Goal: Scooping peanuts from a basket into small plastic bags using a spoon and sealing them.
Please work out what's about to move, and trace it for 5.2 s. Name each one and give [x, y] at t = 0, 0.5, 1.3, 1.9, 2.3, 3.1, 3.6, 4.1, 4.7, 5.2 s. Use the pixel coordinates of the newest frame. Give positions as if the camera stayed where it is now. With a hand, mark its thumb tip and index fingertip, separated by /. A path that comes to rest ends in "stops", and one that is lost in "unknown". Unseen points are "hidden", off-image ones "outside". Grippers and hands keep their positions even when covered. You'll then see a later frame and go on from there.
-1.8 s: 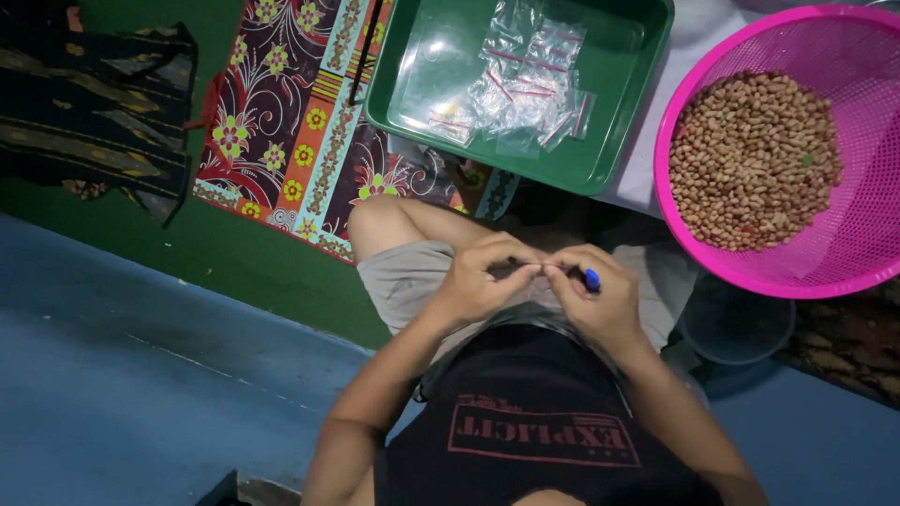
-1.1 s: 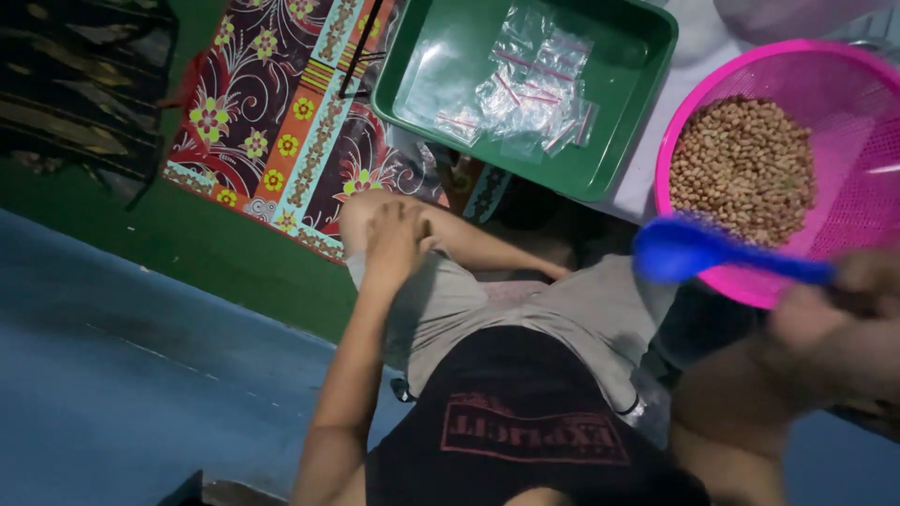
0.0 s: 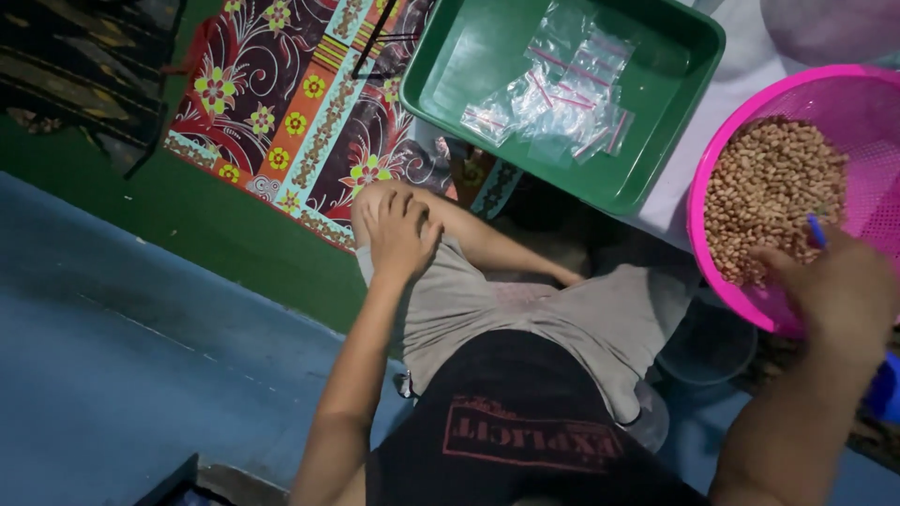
blue plastic spoon: [820, 236] [812, 242] [724, 349] [635, 317] [628, 289] [628, 275] [615, 278] [615, 275] [603, 267] [609, 269]
small clear zip bag: hidden hidden hidden [547, 121] [543, 111] [567, 269] [562, 264] [562, 254] [567, 258] [561, 271]
left hand: [440, 224]/[424, 210] [439, 224]/[424, 210] [554, 149]/[558, 119] [540, 124]/[536, 129] [546, 91]/[546, 95] [539, 244]/[553, 217] [545, 269]/[546, 263] [558, 285]/[552, 274] [548, 276]/[556, 276] [551, 276]/[552, 275]
right hand: [760, 259]/[816, 252] [774, 258]/[804, 250] [680, 367]/[673, 336] [600, 339]/[594, 313] [585, 305]/[581, 286] [583, 261]/[586, 246] [571, 267]/[589, 265] [566, 273]/[571, 268] [568, 278]/[576, 274] [573, 280]/[575, 272]

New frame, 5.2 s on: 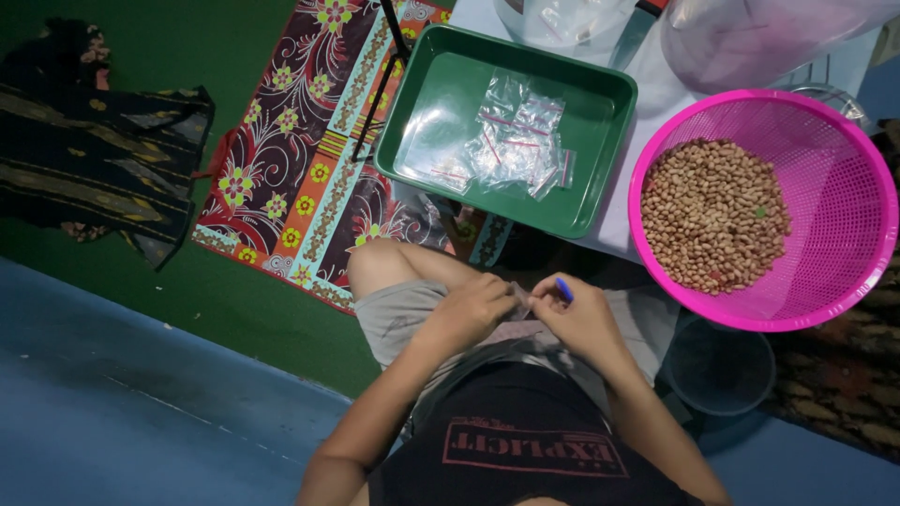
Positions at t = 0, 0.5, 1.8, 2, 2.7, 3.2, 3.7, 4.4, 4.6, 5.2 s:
blue plastic spoon: [565, 292] [712, 318] [737, 226] [745, 225] [759, 227] [762, 224] [762, 223] [662, 178] [612, 180] [609, 230]
small clear zip bag: [522, 299] [464, 252] [457, 249] [458, 250] [460, 246] [464, 248] [468, 249] [504, 170] [513, 169] [524, 180]
left hand: [511, 304]/[513, 304] [452, 264]/[454, 252] [448, 263]/[451, 251] [448, 264]/[452, 253] [450, 266]/[454, 253] [453, 271]/[455, 259] [460, 265]/[464, 255] [506, 173]/[494, 155] [516, 173]/[503, 157] [513, 183]/[509, 166]
right hand: [535, 307]/[536, 300] [846, 367]/[790, 323] [778, 254]/[768, 236] [796, 255]/[783, 238] [813, 269]/[803, 252] [805, 265]/[799, 246] [804, 263]/[799, 246] [713, 219]/[712, 198] [651, 224]/[653, 199] [645, 312]/[642, 285]

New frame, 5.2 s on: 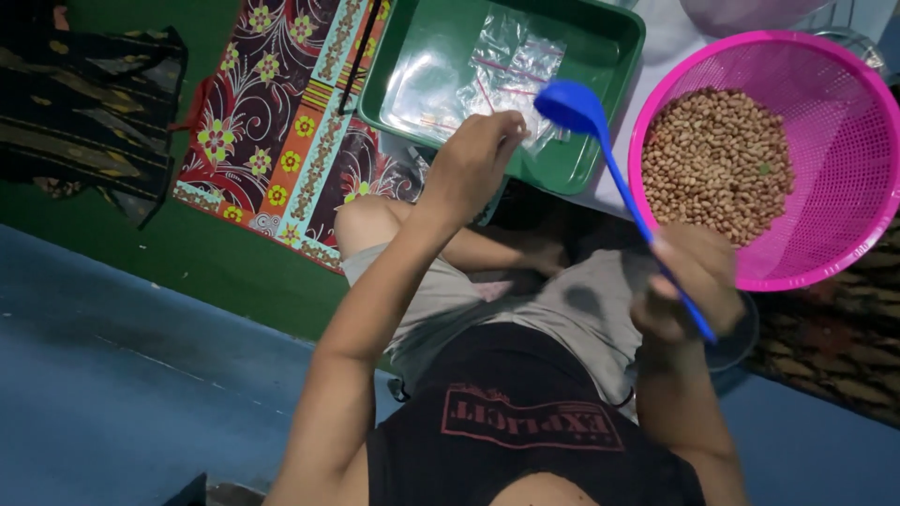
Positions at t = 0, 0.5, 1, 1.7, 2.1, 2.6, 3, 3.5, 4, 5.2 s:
blue plastic spoon: [623, 191] [614, 255] [602, 258] [599, 263] [601, 264] [734, 295] [650, 298] [563, 301] [616, 303] [624, 312]
small clear zip bag: [532, 135] [537, 217] [545, 246] [546, 256] [541, 258] [857, 203] hidden hidden hidden hidden
left hand: [519, 138]/[516, 119] [557, 260]/[538, 207] [548, 260]/[545, 229] [540, 247]/[544, 242] [533, 247]/[534, 243] [461, 337]/[464, 337] [424, 364]/[422, 368] [403, 381]/[408, 382] [396, 392]/[392, 397] [416, 385]/[390, 379]
right hand: [657, 279]/[656, 251] [564, 247]/[578, 217] [560, 241]/[559, 238] [553, 246]/[555, 244] [551, 254]/[554, 254] outside/[877, 270] unknown

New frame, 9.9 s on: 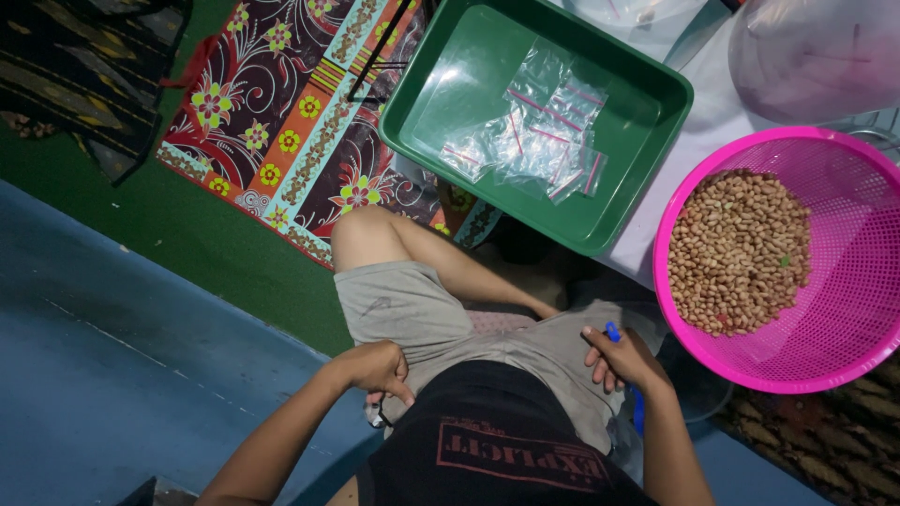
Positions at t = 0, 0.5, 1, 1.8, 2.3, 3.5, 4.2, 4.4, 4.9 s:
blue plastic spoon: [626, 363] [626, 363] [625, 362] [626, 363] [625, 363] [625, 363] [626, 362] [626, 356] [631, 340]
left hand: [410, 405]/[386, 395] [411, 403]/[386, 393] [411, 405]/[386, 395] [411, 405]/[386, 395] [411, 405]/[385, 395] [411, 405]/[386, 395] [411, 401]/[386, 392] [415, 380]/[396, 373] [566, 147]/[566, 117]
right hand: [584, 333]/[591, 365] [584, 333]/[591, 365] [584, 333]/[592, 364] [585, 332]/[593, 364] [586, 333]/[592, 364] [585, 333]/[592, 364] [585, 333]/[593, 363] [585, 326]/[591, 358] [595, 316]/[597, 344]

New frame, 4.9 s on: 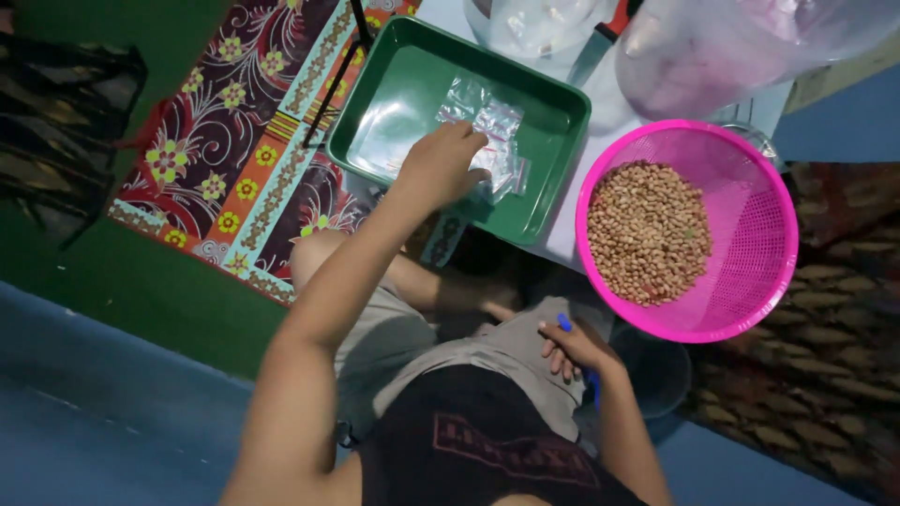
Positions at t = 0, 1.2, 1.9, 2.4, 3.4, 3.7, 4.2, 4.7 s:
blue plastic spoon: [577, 347] [526, 321] [547, 316] [530, 306] [539, 307] [526, 296] [529, 289] [695, 273]
small clear zip bag: hidden [476, 277] [507, 284] [495, 296] [491, 285] [494, 294] [497, 300] [460, 261]
left hand: [482, 174]/[478, 150] [467, 274]/[471, 272] [491, 297]/[496, 288] [489, 306]/[493, 300] [490, 307]/[487, 303] [481, 300]/[482, 293] [463, 324]/[484, 309] [453, 274]/[454, 266]
right hand: [541, 329]/[548, 357] [490, 310]/[496, 266] [530, 285]/[532, 275] [504, 304]/[501, 280] [494, 302]/[500, 294] [500, 303]/[504, 299] [514, 304]/[515, 299] [803, 332]/[753, 300]

